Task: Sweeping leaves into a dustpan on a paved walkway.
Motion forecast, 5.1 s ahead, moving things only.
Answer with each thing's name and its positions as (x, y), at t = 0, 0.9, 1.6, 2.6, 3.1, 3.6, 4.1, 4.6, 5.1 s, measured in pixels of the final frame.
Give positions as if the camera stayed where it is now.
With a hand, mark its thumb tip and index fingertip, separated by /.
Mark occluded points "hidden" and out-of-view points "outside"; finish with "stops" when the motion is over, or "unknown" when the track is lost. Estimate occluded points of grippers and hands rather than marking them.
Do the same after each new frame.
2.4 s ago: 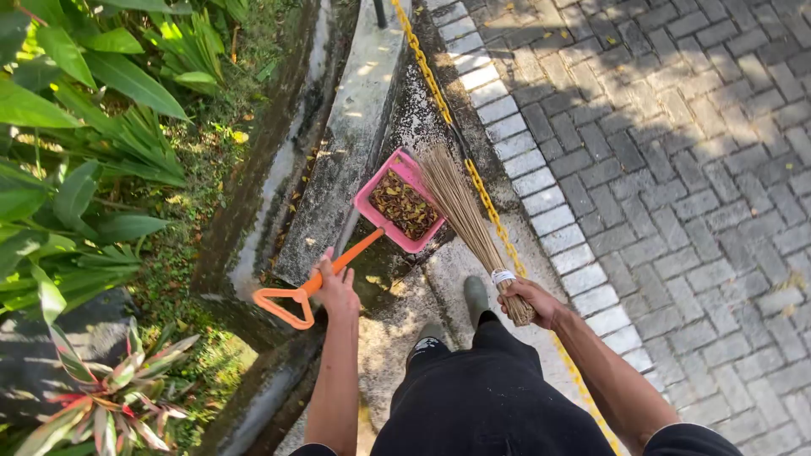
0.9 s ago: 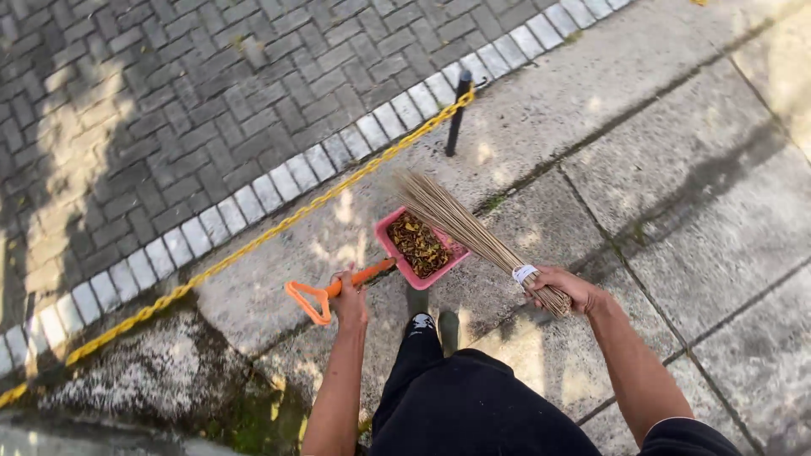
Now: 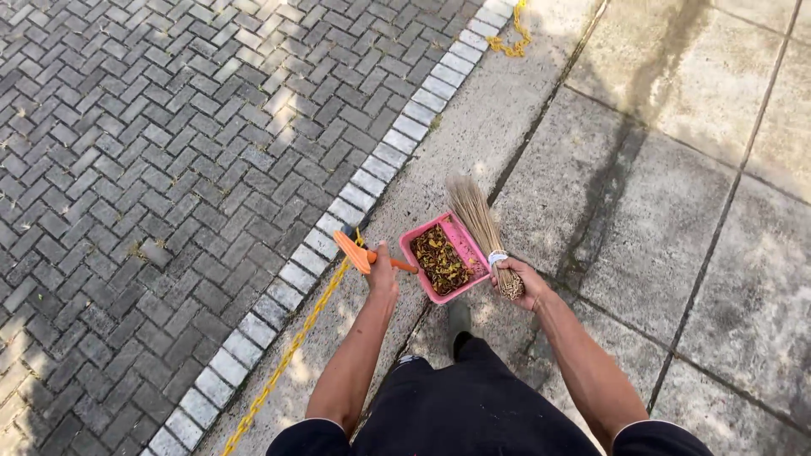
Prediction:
pink dustpan with orange handle: (438, 258) (349, 104) (234, 96) (48, 219) outside outside outside outside outside
brown stick hand broom: (484, 237) (371, 66) (242, 55) (38, 164) outside outside outside outside outside
left hand: (381, 242)/(380, 250) (297, 112)/(301, 124) (201, 135)/(210, 143) (48, 258)/(66, 256) outside outside outside outside outside
right hand: (502, 261)/(494, 263) (390, 80)/(386, 89) (272, 53)/(276, 61) (59, 139)/(70, 143) outside outside outside outside outside

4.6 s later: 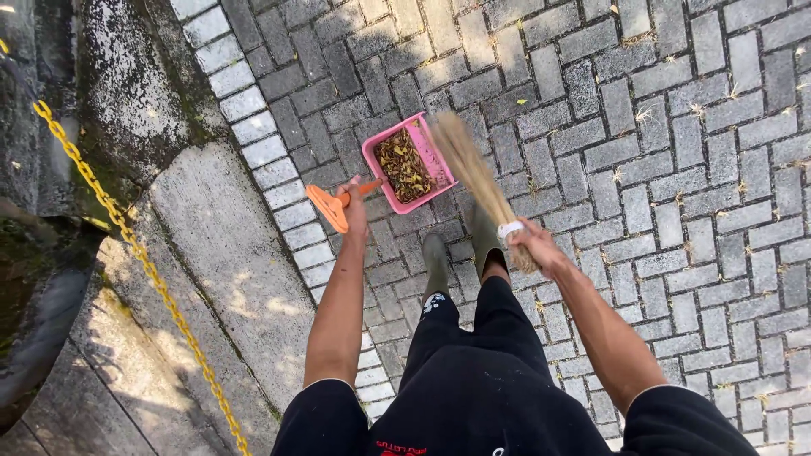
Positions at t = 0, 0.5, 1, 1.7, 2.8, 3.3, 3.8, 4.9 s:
pink dustpan with orange handle: (404, 167) (406, 147) (373, 143) (292, 160) (239, 166) (214, 201) (198, 244) (195, 261)
brown stick hand broom: (483, 190) (496, 177) (490, 98) (354, 124) (268, 110) (183, 40) (165, 118) (200, 166)
left hand: (352, 181)/(356, 189) (350, 164)/(356, 175) (305, 189)/(309, 194) (244, 223)/(254, 230) (222, 223)/(232, 224) (206, 284)/(213, 287) (198, 289)/(210, 288) (199, 305)/(212, 306)
right hand: (513, 241)/(516, 218) (548, 214)/(540, 196) (512, 140)/(511, 124) (400, 165)/(399, 139) (296, 97)/(294, 92) (214, 51)/(216, 48) (195, 111)/(191, 95) (229, 164)/(225, 149)

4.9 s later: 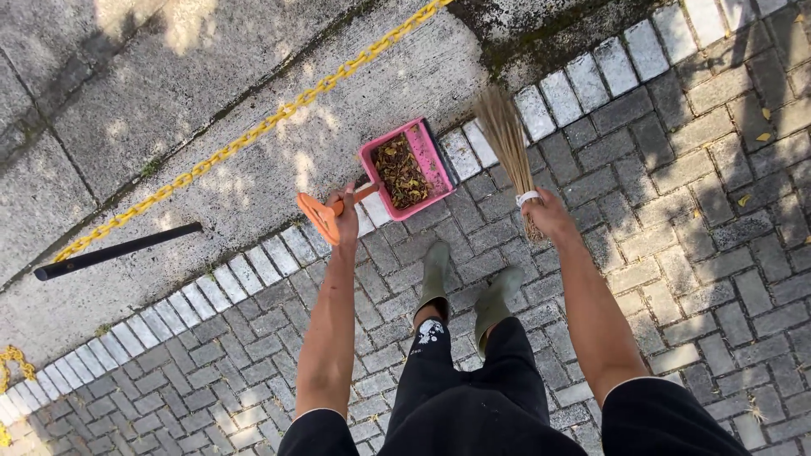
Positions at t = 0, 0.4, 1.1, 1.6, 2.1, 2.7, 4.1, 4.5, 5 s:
pink dustpan with orange handle: (402, 174) (379, 188) (375, 195) (360, 216) (357, 218) (417, 198) outside outside outside
brown stick hand broom: (512, 160) (458, 212) (451, 230) (436, 253) (440, 200) (501, 226) outside outside outside
left hand: (348, 189)/(349, 202) (351, 206)/(359, 207) (337, 215)/(341, 217) (326, 250)/(330, 258) (319, 241)/(324, 248) (342, 224)/(343, 237) outside outside outside
right hand: (524, 209)/(533, 188) (477, 252)/(484, 229) (481, 277)/(483, 256) (452, 284)/(449, 275) (451, 235)/(452, 220) (529, 294)/(517, 283) outside (797, 205)/(789, 203) outside

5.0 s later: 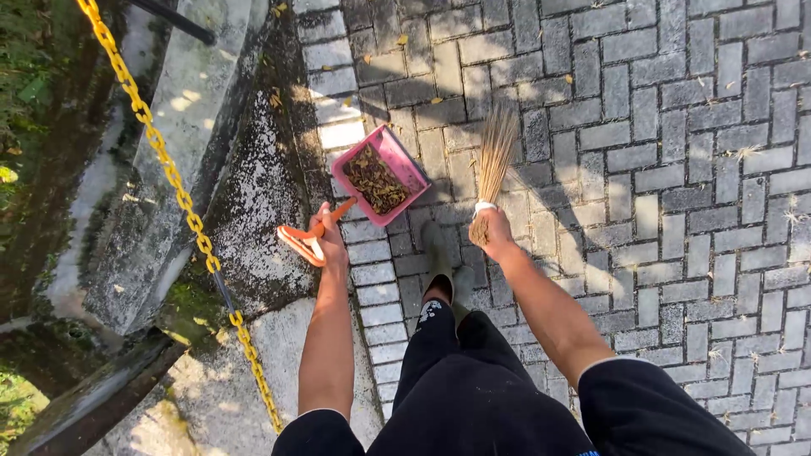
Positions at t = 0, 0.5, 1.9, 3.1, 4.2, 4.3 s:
pink dustpan with orange handle: (375, 180) (369, 177) (397, 164) (509, 1) outside outside
brown stick hand broom: (492, 174) (454, 149) (563, 128) outside outside outside
left hand: (324, 210)/(329, 213) (324, 206)/(324, 202) (330, 206)/(334, 215) (425, 58)/(425, 69) (400, 19)/(405, 29) (398, 26)/(403, 35)
right hand: (480, 211)/(477, 211) (452, 172)/(449, 176) (552, 172)/(553, 162) (659, 0)/outside outside outside

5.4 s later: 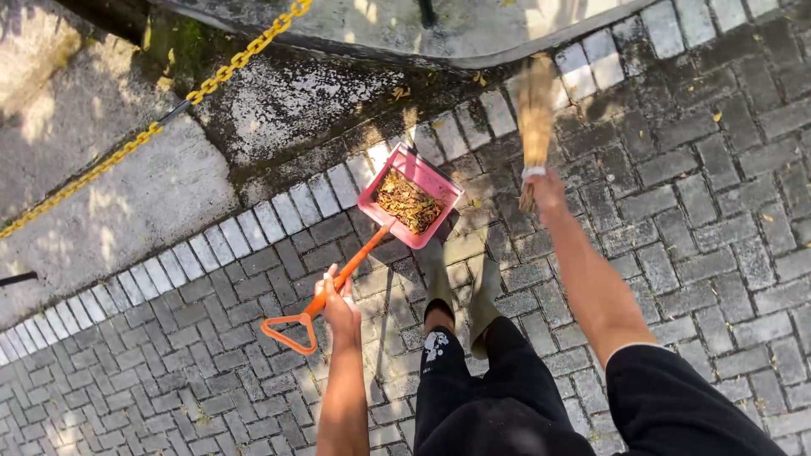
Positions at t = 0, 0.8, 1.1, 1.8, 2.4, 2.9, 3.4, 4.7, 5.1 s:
pink dustpan with orange handle: (404, 201) (346, 165) (335, 158) (338, 150) (335, 149) (338, 156) (345, 163) (324, 249) (326, 270)
brown stick hand broom: (535, 132) (393, 90) (397, 90) (402, 101) (412, 90) (412, 108) (438, 140) (382, 170) (395, 203)
left hand: (325, 276)/(330, 279) (300, 230)/(303, 234) (302, 215)/(307, 216) (311, 200)/(317, 206) (310, 199)/(316, 203) (308, 201)/(315, 202) (322, 202)/(329, 204) (288, 321)/(292, 326) (292, 360)/(296, 362)
right hand: (541, 175)/(537, 170) (428, 135)/(435, 113) (418, 108)/(419, 104) (433, 113)/(429, 102) (432, 102)/(436, 107) (439, 127)/(436, 112) (465, 163)/(463, 145) (418, 202)/(419, 178) (422, 224)/(418, 203)

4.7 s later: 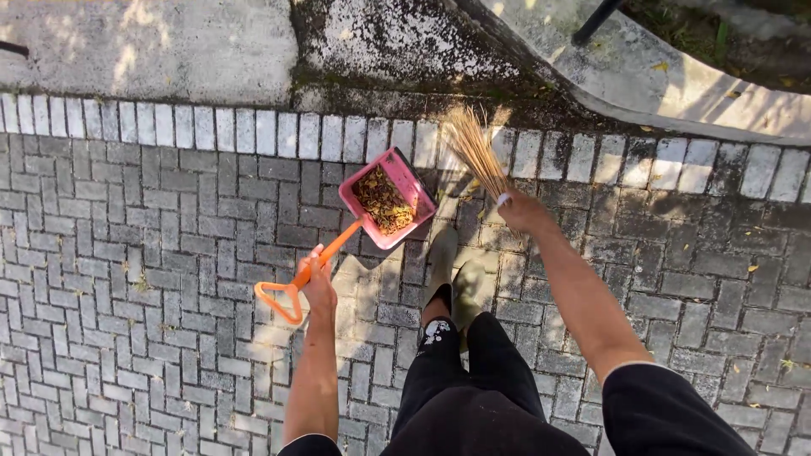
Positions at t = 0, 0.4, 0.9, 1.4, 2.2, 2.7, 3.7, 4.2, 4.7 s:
pink dustpan with orange handle: (381, 203) (373, 223) (370, 228) (413, 206) (433, 194) (427, 194) (410, 206) (388, 213) (342, 228)
brown stick hand broom: (480, 161) (477, 199) (491, 232) (523, 214) (481, 255) (476, 242) (496, 240) (456, 246) (426, 226)
left hand: (314, 253)/(315, 259) (300, 291)/(302, 295) (305, 272)/(312, 269) (358, 219)/(362, 218) (396, 187)/(397, 188) (394, 196)/(381, 185) (357, 213)/(356, 224) (316, 243)/(322, 247) (287, 255)/(290, 267)
right hand: (500, 211)/(508, 187) (495, 234)/(497, 210) (513, 276)/(516, 250) (526, 258)/(533, 258) (484, 310)/(483, 299) (478, 283)/(475, 275) (487, 281)/(498, 272) (482, 299)/(480, 284) (429, 265)/(435, 253)

